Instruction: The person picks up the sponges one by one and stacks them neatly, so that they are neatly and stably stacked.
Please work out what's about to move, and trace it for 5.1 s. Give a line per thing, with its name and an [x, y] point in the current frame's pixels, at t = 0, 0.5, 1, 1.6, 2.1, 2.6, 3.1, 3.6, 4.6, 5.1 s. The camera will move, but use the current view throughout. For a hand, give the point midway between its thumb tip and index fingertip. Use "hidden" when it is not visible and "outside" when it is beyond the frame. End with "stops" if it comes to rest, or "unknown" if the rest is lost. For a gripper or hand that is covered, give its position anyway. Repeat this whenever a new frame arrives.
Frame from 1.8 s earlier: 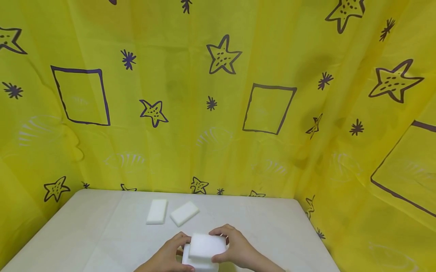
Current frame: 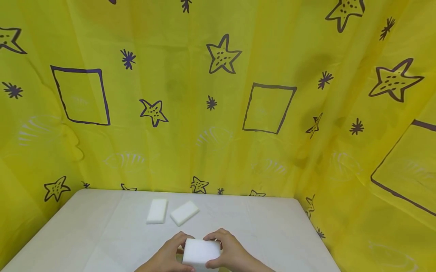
left hand: [199, 256] [197, 254] [197, 253] [197, 253] [194, 242] [184, 213] [184, 212] [184, 214] stops

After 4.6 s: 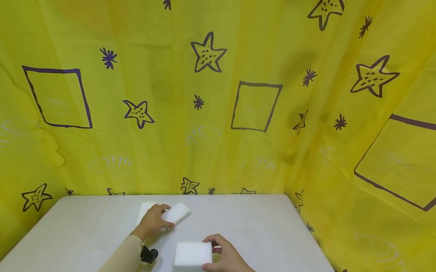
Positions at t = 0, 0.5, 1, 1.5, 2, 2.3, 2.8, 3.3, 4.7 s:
white rectangular sponge: [176, 215] [176, 216] [176, 216] [175, 216] [176, 217] [177, 219] [180, 222] [181, 227] [191, 241]
left hand: [174, 219] [174, 220] [175, 220] [174, 220] [175, 221] [176, 223] [178, 226] [180, 230] [188, 244]

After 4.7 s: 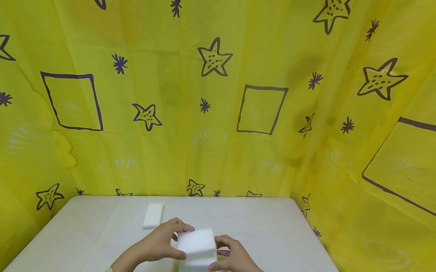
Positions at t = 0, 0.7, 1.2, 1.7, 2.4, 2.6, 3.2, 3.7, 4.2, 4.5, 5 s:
white rectangular sponge: [196, 242] [199, 247] stops
left hand: [193, 245] [197, 250] [197, 252] [197, 252] [197, 251] [195, 241] [158, 214] [153, 213] [156, 217] stops

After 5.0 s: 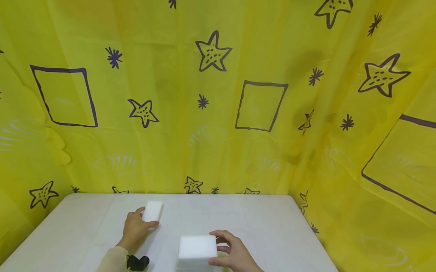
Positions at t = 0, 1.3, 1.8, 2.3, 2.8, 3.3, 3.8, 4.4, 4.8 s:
white rectangular sponge: [152, 212] [154, 214] [156, 215] [158, 215] [161, 216] [164, 216] [164, 216] [171, 217] [175, 218]
left hand: [152, 217] [152, 219] [155, 218] [158, 219] [161, 219] [164, 219] [164, 219] [170, 219] [174, 220]

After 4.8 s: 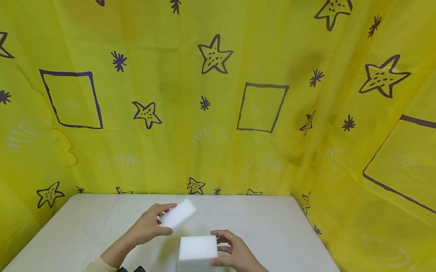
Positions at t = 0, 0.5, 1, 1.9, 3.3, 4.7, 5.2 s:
white rectangular sponge: [178, 216] [184, 217] [187, 219] [195, 231] [200, 244] stops
left hand: [177, 219] [182, 220] [185, 222] [191, 234] [196, 247] stops

